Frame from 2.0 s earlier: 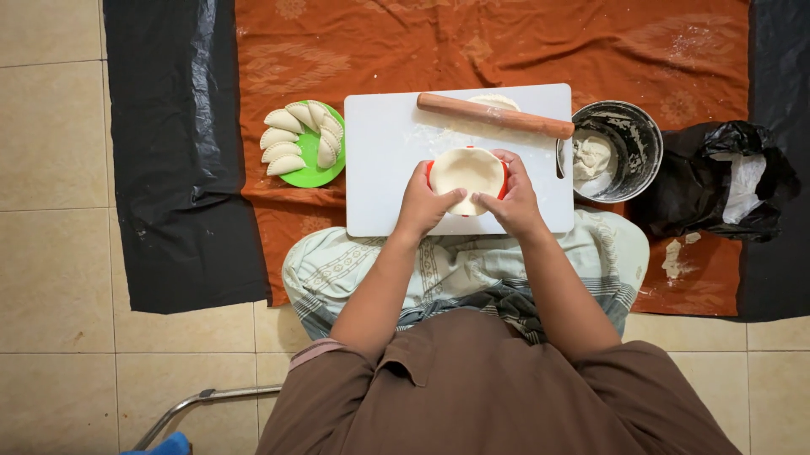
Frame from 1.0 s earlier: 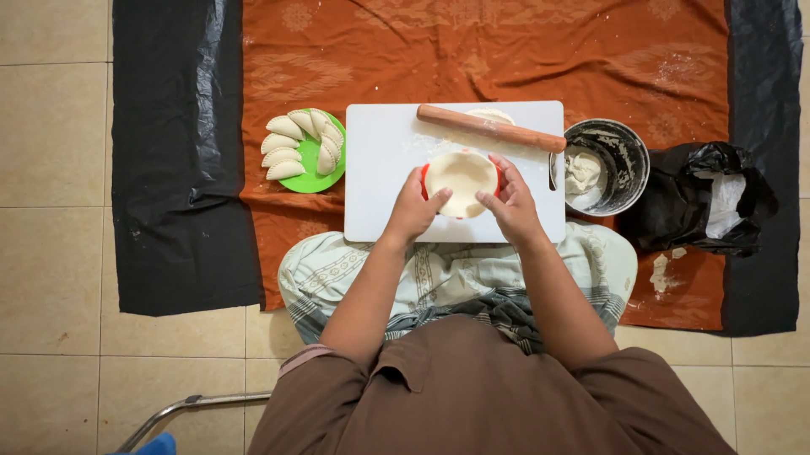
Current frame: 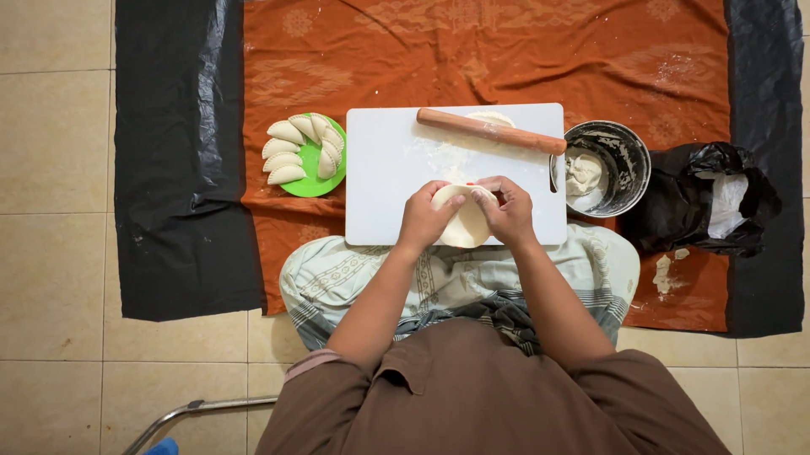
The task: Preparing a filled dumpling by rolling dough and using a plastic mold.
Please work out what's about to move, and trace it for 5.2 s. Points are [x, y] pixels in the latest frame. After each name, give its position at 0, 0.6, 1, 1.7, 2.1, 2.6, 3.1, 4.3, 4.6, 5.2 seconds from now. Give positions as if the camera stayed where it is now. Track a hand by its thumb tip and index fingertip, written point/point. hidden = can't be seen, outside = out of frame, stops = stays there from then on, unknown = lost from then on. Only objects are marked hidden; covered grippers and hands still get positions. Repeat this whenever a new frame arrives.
red plastic dumpling mold: [468, 206] [471, 206] [474, 206] [470, 201] [465, 197] [463, 196] [462, 191] [465, 194] [460, 199] [485, 204]
dumpling dough wrapper: [463, 216] [470, 214] [470, 215] [469, 207] [463, 198] [463, 199] [462, 191] [465, 190] [465, 188] [489, 198]
left hand: [462, 197]/[454, 189] [459, 185]/[463, 187] [468, 189]/[463, 189] [465, 186]/[451, 171] [460, 202]/[445, 187] [455, 208]/[441, 179] [456, 207]/[441, 181] [419, 189]/[439, 181] [468, 214]/[457, 174] [504, 217]/[485, 200]
right hand: [474, 194]/[477, 188] [477, 193]/[493, 171] [485, 192]/[489, 174] [484, 191]/[494, 163] [483, 200]/[495, 161] [476, 211]/[489, 163] [473, 219]/[492, 162] [494, 193]/[502, 159] [488, 195]/[492, 162] [541, 167]/[498, 192]

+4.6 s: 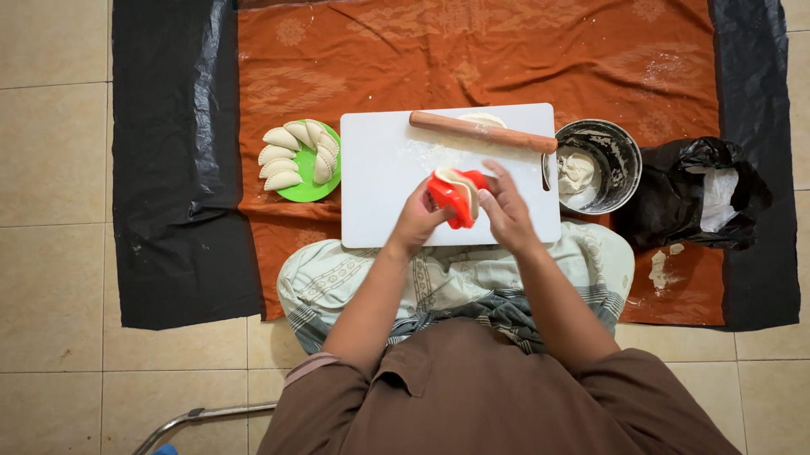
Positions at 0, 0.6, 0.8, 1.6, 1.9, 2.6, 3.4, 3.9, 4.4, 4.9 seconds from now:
red plastic dumpling mold: [454, 198] [478, 202] [476, 202] [449, 177] [408, 154] [451, 178] [441, 193] stops
dumpling dough wrapper: [459, 187] [483, 196] [482, 195] hidden hidden hidden [423, 190] [296, 183] [310, 170] [308, 174]
strip of excess dough: hidden hidden hidden [480, 177] [503, 168] [515, 167] stops
left hand: [463, 213]/[451, 173] [497, 215]/[479, 197] [494, 213]/[477, 198] [463, 190]/[448, 167] [399, 164]/[391, 145] [471, 189]/[427, 149] [422, 181]/[417, 168] [307, 171]/[289, 163] [320, 176]/[307, 153] [307, 180]/[298, 154]
right hand: [482, 194]/[485, 161] [534, 164]/[491, 190] [534, 168]/[494, 193] [492, 174]/[491, 165] [532, 153]/[537, 142] [471, 192]/[483, 170] [456, 205]/[467, 192] [483, 196]/[494, 182] [477, 199]/[488, 187] [476, 197]/[488, 185]

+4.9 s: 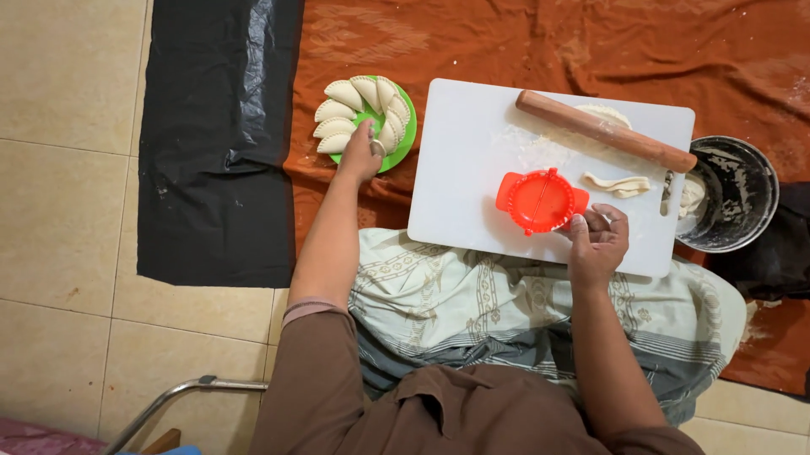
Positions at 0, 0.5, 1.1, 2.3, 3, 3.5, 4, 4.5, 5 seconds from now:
red plastic dumpling mold: [540, 202] [536, 206] [532, 202] [493, 117] [490, 124] stops
dumpling dough wrapper: [377, 148] [375, 140] [377, 144] [417, 147] stops
strip of excess dough: [618, 185] [618, 185] [618, 185] [629, 181] [644, 185] stops
large lump of dough: [691, 195] [691, 195] [691, 195] [691, 195] [701, 184] [715, 177] [697, 200] [723, 205] [714, 209]
left hand: [376, 154]/[371, 123] [373, 146]/[367, 126] [383, 153]/[378, 136] [518, 140]/[514, 113] [578, 189]/[572, 172] [574, 186]/[570, 173] [574, 182]/[570, 173] [569, 185]/[566, 176] [568, 186]/[566, 178]
right hand: [579, 217]/[598, 206] [577, 220]/[596, 209] [571, 216]/[589, 203] [640, 183]/[654, 166] [714, 195]/[726, 188] [713, 163]/[761, 178] [722, 196]/[725, 187] [742, 223]/[749, 190] [729, 218]/[731, 204]

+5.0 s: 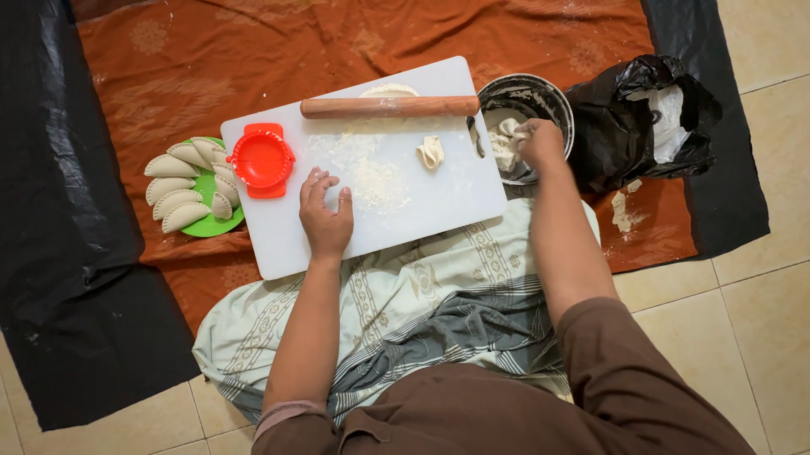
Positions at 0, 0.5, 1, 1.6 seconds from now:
right hand: [522, 145]/[518, 132] [521, 136]/[525, 125] [523, 149]/[524, 130] [543, 137]/[541, 121]

